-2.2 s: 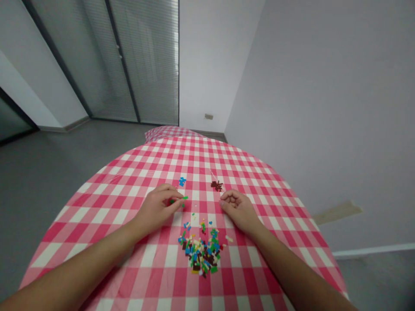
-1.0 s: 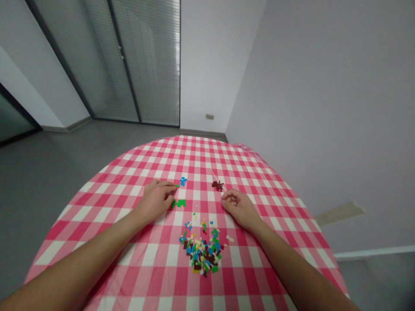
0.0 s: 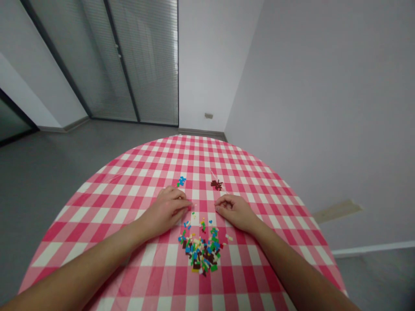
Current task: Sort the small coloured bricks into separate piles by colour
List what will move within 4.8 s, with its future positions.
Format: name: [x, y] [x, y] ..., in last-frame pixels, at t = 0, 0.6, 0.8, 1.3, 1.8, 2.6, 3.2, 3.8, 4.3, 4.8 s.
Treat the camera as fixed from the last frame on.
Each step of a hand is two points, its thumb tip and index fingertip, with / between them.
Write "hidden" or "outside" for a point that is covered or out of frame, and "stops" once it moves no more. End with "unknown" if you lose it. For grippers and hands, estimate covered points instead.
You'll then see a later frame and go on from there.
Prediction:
small green brick: [193, 213] [193, 212] [187, 198] [173, 184] [170, 194] [168, 196] [173, 200] hidden hidden [174, 200]
small blue brick: [185, 225] [185, 225] [185, 225] [185, 225] [185, 225] [185, 225] [185, 225] [185, 225] [188, 222] [201, 224]
left hand: [188, 207]/[193, 207] [193, 209]/[194, 212] [183, 197]/[187, 198] [170, 185]/[174, 181] [170, 194]/[170, 196] [166, 195]/[169, 198] [172, 198]/[173, 201] [186, 227]/[187, 226] [186, 220]/[188, 225] [200, 225]/[200, 225]
right hand: [216, 209]/[215, 208] [217, 208]/[215, 208] [218, 208]/[215, 208] [217, 208]/[215, 207] [218, 208]/[215, 207] [217, 208]/[215, 207] [217, 208]/[215, 208] [216, 212]/[213, 213] [217, 211]/[213, 212] [204, 226]/[202, 226]

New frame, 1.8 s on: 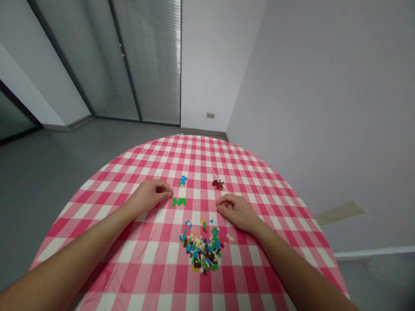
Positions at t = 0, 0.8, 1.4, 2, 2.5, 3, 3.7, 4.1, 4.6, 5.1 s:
small green brick: [180, 184] [180, 184] [180, 184] [180, 184] [180, 184] [180, 184] [180, 184] [180, 184] [180, 184] [182, 197]
small blue brick: [186, 223] [186, 223] [186, 223] [186, 223] [189, 221] [202, 223] [202, 223] [203, 221] [206, 217] [207, 215]
left hand: [172, 193]/[172, 195] [168, 193]/[171, 197] [174, 197]/[175, 200] [187, 225]/[189, 224] [187, 219]/[190, 224] [201, 224]/[201, 224] [198, 221]/[199, 222] [189, 206]/[195, 205] [179, 192]/[184, 190] [179, 200]/[185, 202]
right hand: [219, 208]/[217, 207] [219, 207]/[216, 207] [219, 208]/[216, 208] [218, 211]/[214, 212] [218, 210]/[215, 212] [206, 225]/[203, 225] [206, 224]/[200, 223] [205, 223]/[202, 223] [209, 219]/[205, 219] [210, 216]/[207, 217]

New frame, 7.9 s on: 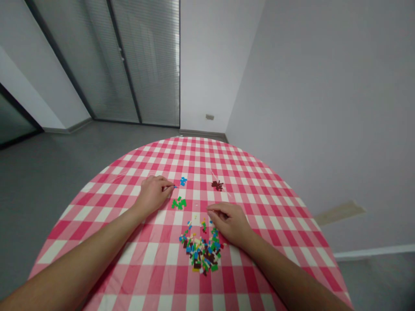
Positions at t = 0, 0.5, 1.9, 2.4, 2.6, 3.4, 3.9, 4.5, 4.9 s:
left hand: [172, 186]/[174, 187] [170, 191]/[177, 191] [186, 204]/[193, 205] [202, 224]/[206, 225] [202, 223]/[205, 225] [202, 222]/[204, 225] [201, 223]/[202, 226] [202, 222]/[204, 224] [202, 221]/[203, 223]
right hand: [210, 212]/[206, 212] [213, 215]/[208, 216] [211, 214]/[213, 216] [205, 219]/[212, 215] [205, 222]/[211, 218] stops

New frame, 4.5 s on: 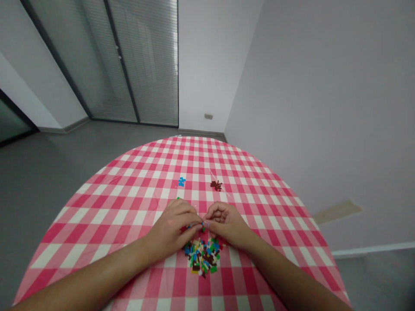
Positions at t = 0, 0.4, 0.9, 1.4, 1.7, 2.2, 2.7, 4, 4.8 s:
small blue brick: [203, 223] [202, 222] [202, 224] [174, 187] [174, 188] [178, 186] stops
left hand: [201, 224]/[203, 226] [200, 222]/[202, 224] [200, 222]/[202, 223] [172, 187]/[172, 187] [169, 190]/[171, 190] [169, 193]/[178, 188] [169, 193]/[177, 189] [201, 223]/[204, 225] [197, 218]/[200, 221]
right hand: [203, 223]/[208, 219] [202, 225]/[207, 219] [202, 223]/[208, 219] [207, 213]/[213, 212] [210, 211]/[215, 209] [207, 221]/[205, 219] [208, 230]/[202, 230] [203, 226]/[215, 219] [212, 229]/[204, 230]

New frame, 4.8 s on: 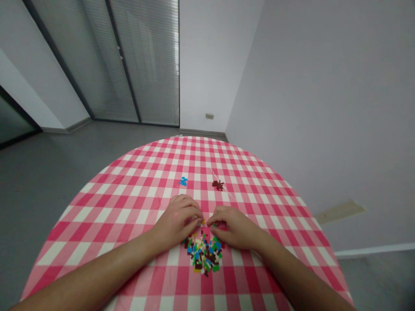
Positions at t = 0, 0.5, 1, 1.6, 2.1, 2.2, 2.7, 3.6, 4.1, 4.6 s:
small green brick: hidden hidden hidden hidden hidden [206, 223] [195, 208] [174, 199] stops
small green brick: hidden hidden hidden hidden hidden hidden [216, 230] [216, 229] [212, 213] [203, 222]
left hand: [200, 217]/[203, 220] [203, 241]/[211, 247] [202, 236]/[208, 242] [206, 229]/[208, 232] [205, 225]/[205, 230] [205, 224]/[206, 228] [193, 209]/[194, 210] [173, 198]/[175, 200] [186, 204]/[188, 205] [201, 221]/[204, 223]
right hand: [215, 228]/[206, 230] [223, 227]/[214, 232] [219, 228]/[215, 232] [207, 230]/[215, 221] [207, 224]/[211, 218] [208, 223]/[211, 218] [213, 213]/[215, 211] [221, 227]/[215, 232] [214, 216]/[214, 212] [206, 223]/[207, 217]

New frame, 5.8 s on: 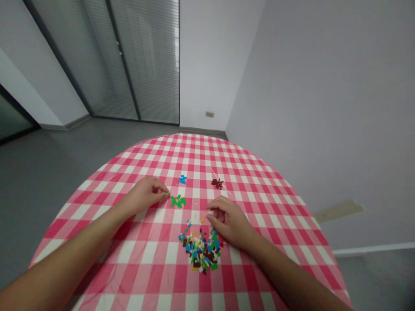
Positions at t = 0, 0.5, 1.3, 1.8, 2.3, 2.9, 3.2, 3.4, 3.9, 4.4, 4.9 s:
small green brick: [215, 236] [215, 236] [215, 236] [215, 238] [213, 209] [204, 222] [203, 223] [203, 223] [201, 230] [202, 228] [196, 216]
left hand: [169, 193]/[168, 196] [169, 197]/[172, 198] [168, 194]/[175, 196] [193, 230]/[202, 238] [200, 229]/[204, 233] [199, 221]/[204, 225] [202, 224]/[203, 226] [203, 225]/[201, 226] [205, 231]/[195, 232] [202, 230]/[200, 229] [195, 217]/[196, 217]
right hand: [210, 215]/[206, 211] [223, 235]/[213, 237] [220, 242]/[212, 240] [220, 241]/[213, 242] [213, 211]/[213, 210] [204, 226]/[215, 221] [204, 226]/[215, 222] [204, 225]/[215, 222] [203, 236]/[212, 228] [204, 235]/[214, 226] [208, 216]/[214, 215]

